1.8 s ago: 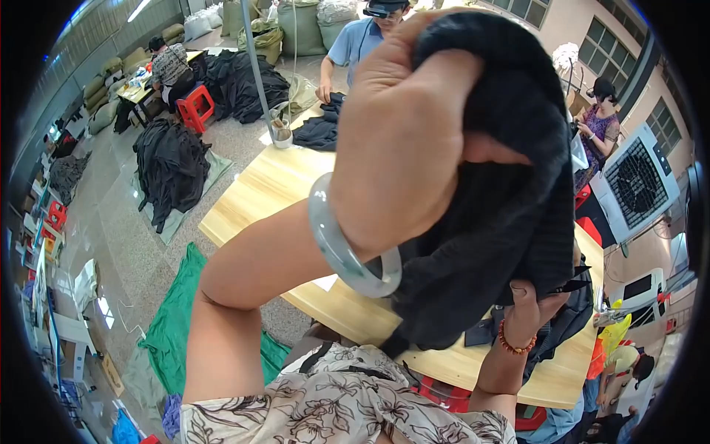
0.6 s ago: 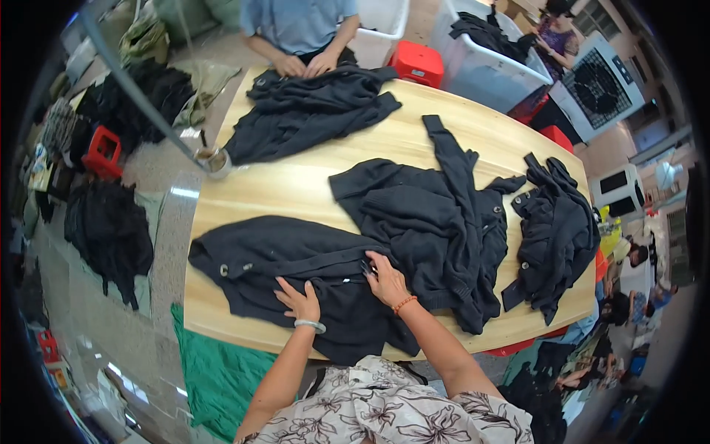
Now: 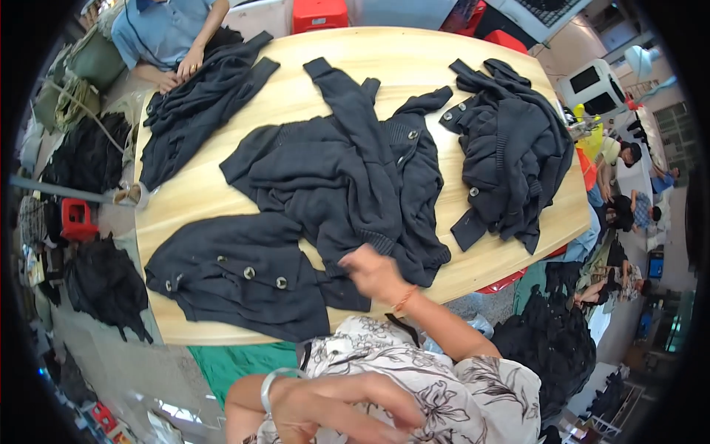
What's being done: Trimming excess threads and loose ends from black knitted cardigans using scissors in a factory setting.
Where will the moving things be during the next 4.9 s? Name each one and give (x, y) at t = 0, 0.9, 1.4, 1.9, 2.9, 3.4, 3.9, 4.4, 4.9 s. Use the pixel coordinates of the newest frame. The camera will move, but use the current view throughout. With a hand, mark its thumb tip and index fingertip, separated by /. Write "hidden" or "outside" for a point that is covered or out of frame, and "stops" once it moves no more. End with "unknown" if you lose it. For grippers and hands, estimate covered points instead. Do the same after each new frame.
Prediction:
black knitted cardigan: (338, 183) (345, 189) (364, 184) (447, 52) (401, 201) (363, 214) (382, 213) stops
small black thread snips: (331, 221) (452, 186) (421, 213) (428, 170) (428, 232) (427, 264) (429, 261) (433, 273) (428, 273)
left hand: outside/(394, 439) outside (367, 212)/(378, 194) unknown
right hand: (351, 269)/(346, 261) (427, 188)/(430, 176) (394, 211)/(401, 190) (403, 169)/(417, 138) (422, 228)/(415, 212) (414, 257)/(409, 243) (420, 265)/(423, 241) (411, 278)/(408, 248) (411, 286)/(393, 262)

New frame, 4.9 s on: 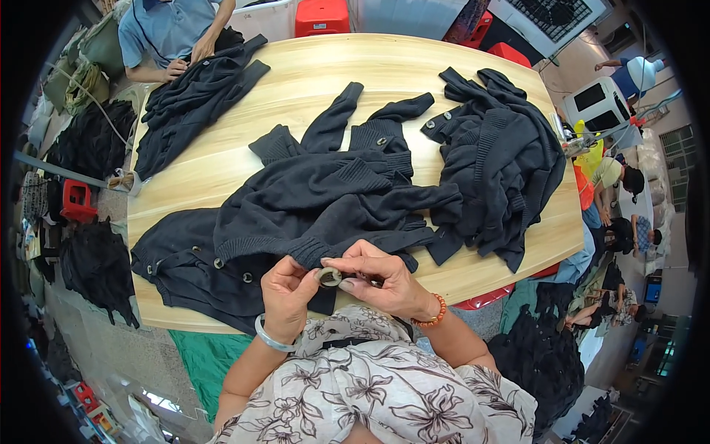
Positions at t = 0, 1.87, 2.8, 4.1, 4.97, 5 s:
black knitted cardigan: (322, 211) (323, 212) (330, 204) (341, 206) (357, 209) (358, 209)
small black thread snips: (364, 279) (332, 275) (340, 267) (348, 249) (333, 257) (333, 257)
left hand: (319, 273)/(320, 254) (311, 277)/(304, 270) (312, 267)/(310, 256) (334, 264)/(323, 240) (320, 254)/(311, 228) (320, 253)/(311, 228)
right hand: (347, 290)/(326, 263) (343, 286)/(336, 250) (350, 264)/(347, 234) (347, 248)/(351, 243) (335, 262)/(334, 243) (335, 262)/(335, 244)

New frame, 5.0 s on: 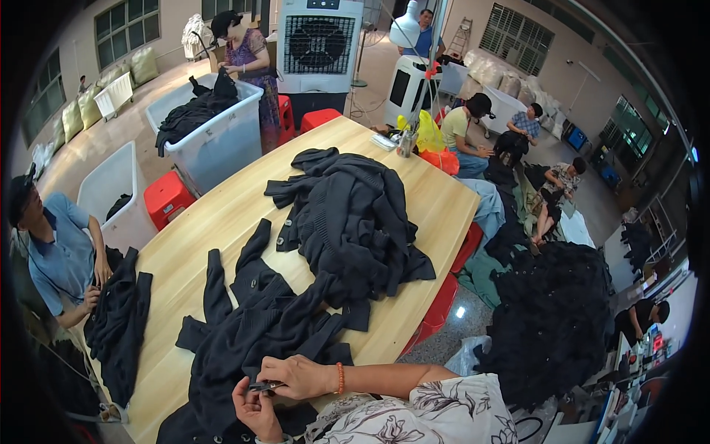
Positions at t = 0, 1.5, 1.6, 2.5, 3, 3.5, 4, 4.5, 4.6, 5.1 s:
black knitted cardigan: (261, 344) (229, 361) (228, 363) (233, 364) (241, 362) (248, 353) (260, 350) (242, 359) (237, 361) (236, 361)
small black thread snips: (270, 385) (274, 378) (273, 384) (297, 379) (285, 390) (277, 384) (274, 391) (281, 403) (282, 399) (284, 383)
left hand: (263, 388)/(244, 376) (238, 396)/(242, 389) (245, 396)/(252, 388) (242, 400)/(246, 388) (248, 400)/(251, 390) (254, 399)/(258, 388) (254, 402)/(258, 394) (256, 397)/(256, 390) (256, 399)/(257, 393) (251, 400)/(258, 385)

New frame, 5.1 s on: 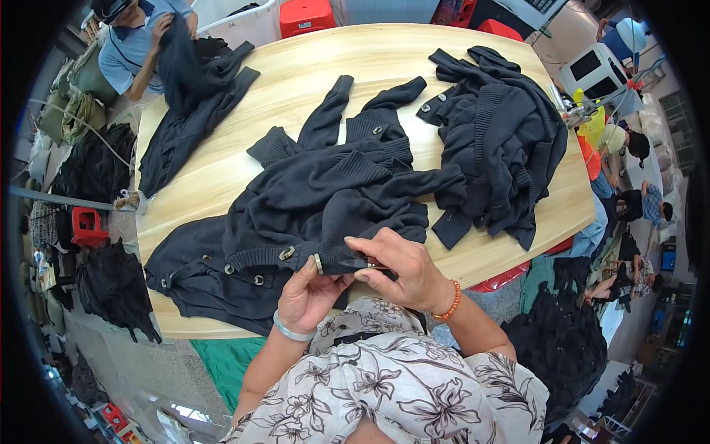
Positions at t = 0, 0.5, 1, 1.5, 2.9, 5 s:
black knitted cardigan: (324, 206) (330, 204) (324, 206) (324, 206) (342, 203) (314, 206)
small black thread snips: (368, 263) (347, 265) (356, 257) (352, 269) (365, 260) (374, 254)
left hand: (308, 259)/(329, 246) (311, 259)/(327, 249) (314, 257)/(328, 248) (328, 262)/(333, 244) (348, 264)/(349, 257) (324, 260)/(319, 241)
right hand: (361, 273)/(353, 237) (357, 273)/(344, 248) (370, 259)/(362, 238) (363, 259)/(343, 244) (357, 269)/(368, 258) (354, 264)/(369, 240)

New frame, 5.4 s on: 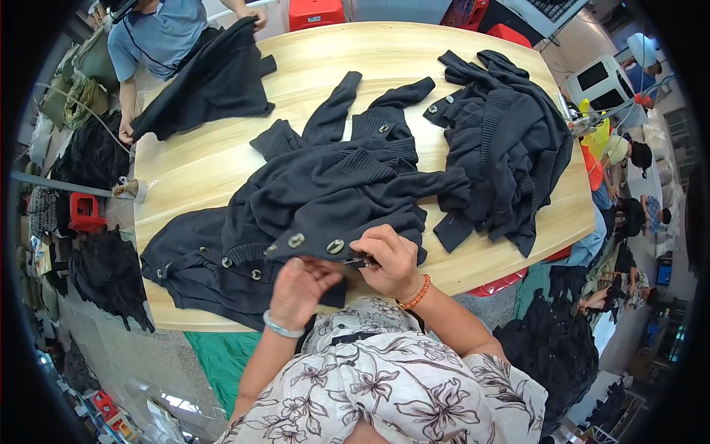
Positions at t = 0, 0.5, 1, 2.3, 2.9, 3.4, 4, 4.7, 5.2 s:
small black thread snips: (362, 261) (382, 263) (374, 257) (349, 257) (355, 260) (386, 259) (370, 258) (417, 231) (377, 247)
left hand: (296, 257)/(317, 250) (320, 255)/(332, 251) (326, 252)/(338, 250) (313, 245)/(334, 235) (320, 243)/(339, 236) (321, 243)/(342, 239) (347, 257)/(352, 248) (342, 257)/(348, 247) (336, 251)/(351, 247)
right hand: (366, 254)/(359, 243) (357, 268)/(357, 245) (353, 262)/(347, 247) (358, 267)/(358, 239) (361, 264)/(362, 241) (352, 272)/(366, 225) (371, 260)/(366, 234) (390, 228)/(392, 230) (352, 257)/(362, 250)

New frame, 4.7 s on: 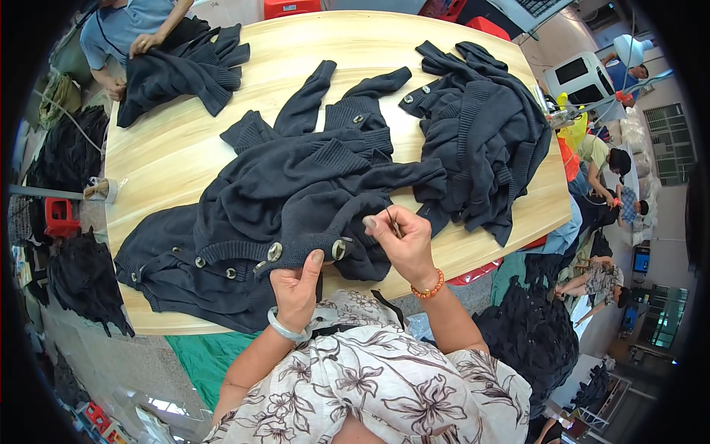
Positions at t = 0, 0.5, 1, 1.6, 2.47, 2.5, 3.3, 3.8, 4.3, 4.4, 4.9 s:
small black thread snips: (395, 225) (355, 243) (381, 216) (344, 245) (358, 229) (360, 228) (365, 234) (309, 263) (339, 250) (349, 240) (334, 237)
left hand: (319, 254)/(324, 243) (312, 248)/(327, 243) (289, 237)/(311, 239) (261, 231)/(282, 222) (297, 238)/(311, 225) (293, 237)/(310, 224) (256, 235)/(281, 220) (279, 241)/(301, 239) (283, 240)/(307, 239) (281, 238)/(306, 234) (238, 234)/(252, 227)
right hand: (368, 223)/(370, 224) (329, 254)/(339, 247) (357, 220)/(358, 232) (339, 242)/(331, 229) (334, 222)/(336, 222) (336, 221)/(338, 223) (342, 233)/(348, 223) (323, 250)/(302, 234) (342, 240)/(330, 231) (345, 236)/(338, 225) (323, 242)/(323, 231)

